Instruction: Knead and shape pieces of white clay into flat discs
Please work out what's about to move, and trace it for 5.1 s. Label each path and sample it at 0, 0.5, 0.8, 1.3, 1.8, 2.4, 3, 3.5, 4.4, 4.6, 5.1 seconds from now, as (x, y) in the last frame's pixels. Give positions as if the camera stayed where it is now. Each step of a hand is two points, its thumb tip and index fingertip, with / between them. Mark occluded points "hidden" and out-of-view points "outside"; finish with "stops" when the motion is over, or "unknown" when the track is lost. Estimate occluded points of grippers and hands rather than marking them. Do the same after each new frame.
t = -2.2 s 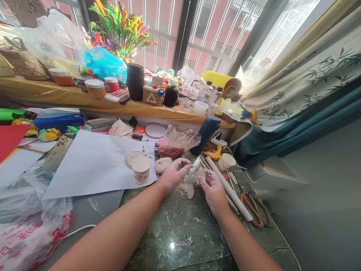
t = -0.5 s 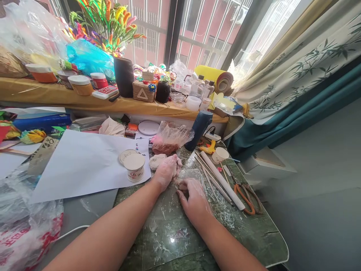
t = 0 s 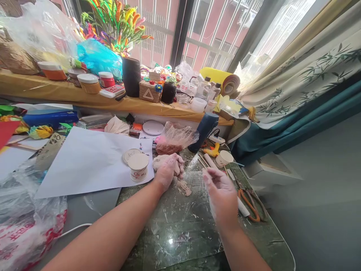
small flat scrap of white clay: (184, 187) (184, 187) (184, 187) (181, 184) (183, 177) (182, 166) (183, 164) hidden hidden hidden hidden
left hand: (176, 153)/(181, 162) (187, 159)/(187, 163) (177, 150)/(179, 159) (174, 149)/(181, 162) (170, 149)/(178, 161) (168, 148)/(179, 162) (171, 148)/(179, 161) (185, 158)/(185, 165) (176, 151)/(185, 158) (183, 155)/(181, 158) (181, 152)/(176, 163)
right hand: (206, 175)/(207, 169) (177, 180)/(174, 168) (187, 206)/(183, 171) (182, 195)/(178, 176) (174, 189)/(175, 172) (177, 166)/(178, 167) (183, 163)/(181, 164) (180, 169)/(182, 176) (167, 182)/(171, 159) (188, 170)/(191, 150) (176, 183)/(179, 170)

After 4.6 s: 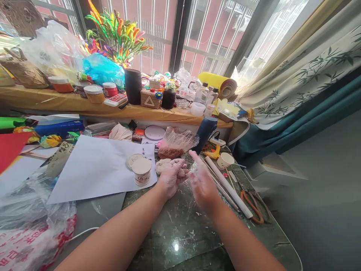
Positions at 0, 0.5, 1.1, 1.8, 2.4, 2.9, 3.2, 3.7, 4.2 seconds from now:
kneaded lump of white clay: (182, 173) (179, 174) (179, 175) (186, 172) (189, 175) (199, 176) (195, 178) (201, 182) (195, 174)
left hand: (185, 158)/(183, 162) (182, 156)/(179, 167) (180, 156)/(181, 167) (187, 161)/(191, 171) (200, 177)/(193, 181) (200, 185)/(207, 169) (199, 182)/(197, 168) (202, 188)/(209, 174) (193, 172)/(195, 164)
right hand: (191, 174)/(192, 154) (179, 186)/(182, 173) (182, 173)/(186, 173) (179, 179)/(184, 162) (183, 184)/(184, 178) (202, 164)/(197, 168) (205, 166)/(197, 168) (205, 164)/(203, 179) (208, 163)/(185, 163)

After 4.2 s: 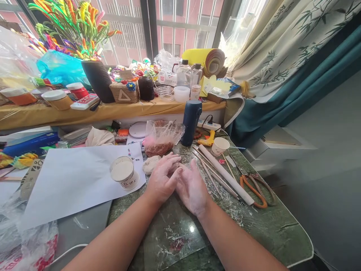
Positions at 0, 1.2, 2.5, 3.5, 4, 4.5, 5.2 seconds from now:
kneaded lump of white clay: (180, 172) (174, 177) (176, 190) (184, 170) (183, 190) (199, 191) (177, 220)
left hand: (179, 169)/(182, 159) (155, 158)/(169, 160) (158, 158)/(171, 165) (162, 158)/(173, 166) (165, 158)/(174, 168) (165, 157)/(174, 166) (167, 156)/(176, 166)
right hand: (193, 156)/(167, 161) (175, 180)/(175, 168) (179, 195)/(173, 184) (183, 176)/(185, 162) (184, 196)/(180, 190) (200, 197)/(198, 185) (177, 224)/(174, 215)

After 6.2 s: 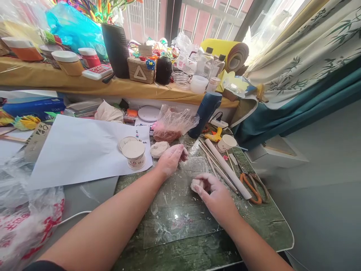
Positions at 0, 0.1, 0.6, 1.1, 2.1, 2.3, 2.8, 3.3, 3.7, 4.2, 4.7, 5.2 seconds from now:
kneaded lump of white clay: (197, 184) (196, 185) (196, 187) (196, 187) (196, 187) (196, 187) (197, 192) (196, 189) (196, 193) (212, 178) (255, 172) (186, 189)
right hand: (197, 184)/(197, 179) (196, 185)/(194, 182) (233, 130)/(240, 163) (202, 153)/(213, 176) (198, 157)/(208, 174) (198, 183)/(195, 169) (196, 202)/(191, 182) (193, 195)/(193, 178) (191, 198)/(193, 179) (210, 180)/(217, 165) (226, 181)/(232, 181) (189, 200)/(191, 178)

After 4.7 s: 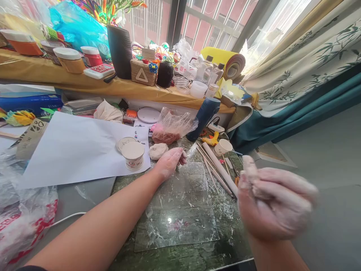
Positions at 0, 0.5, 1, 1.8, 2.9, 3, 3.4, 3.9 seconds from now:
kneaded lump of white clay: (251, 175) (184, 190) (195, 173) (187, 181) (179, 165) (178, 165) (178, 164) (176, 162)
left hand: (184, 147)/(186, 159) (184, 147)/(186, 158) (183, 147)/(186, 158) (182, 145)/(184, 155) (176, 147)/(194, 159) (177, 147)/(194, 159) (177, 147)/(194, 156) (176, 146)/(193, 154)
right hand: (223, 184)/(229, 183) (186, 202)/(189, 180) (204, 174)/(198, 167) (185, 183)/(186, 170) (211, 148)/(217, 151) (212, 149)/(218, 152) (196, 163)/(193, 151) (168, 189)/(175, 161)

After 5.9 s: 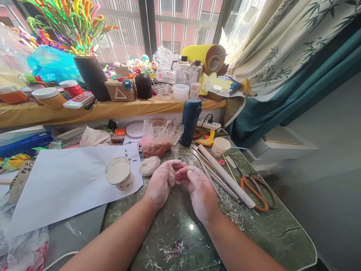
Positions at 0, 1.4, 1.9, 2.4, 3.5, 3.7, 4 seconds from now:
kneaded lump of white clay: (171, 176) (190, 186) (181, 180) hidden (166, 178) (164, 179) (194, 177)
left hand: (171, 162)/(180, 163) (173, 170)/(179, 167) (186, 181)/(188, 173) (181, 177)/(181, 185) (167, 169)/(167, 185) (164, 169)/(163, 186) (193, 208)/(197, 189)
right hand: (187, 172)/(180, 175) (188, 166)/(187, 180) (194, 163)/(174, 168) (187, 165)/(174, 170) (191, 168)/(172, 167) (184, 168)/(172, 173) (192, 162)/(185, 170)

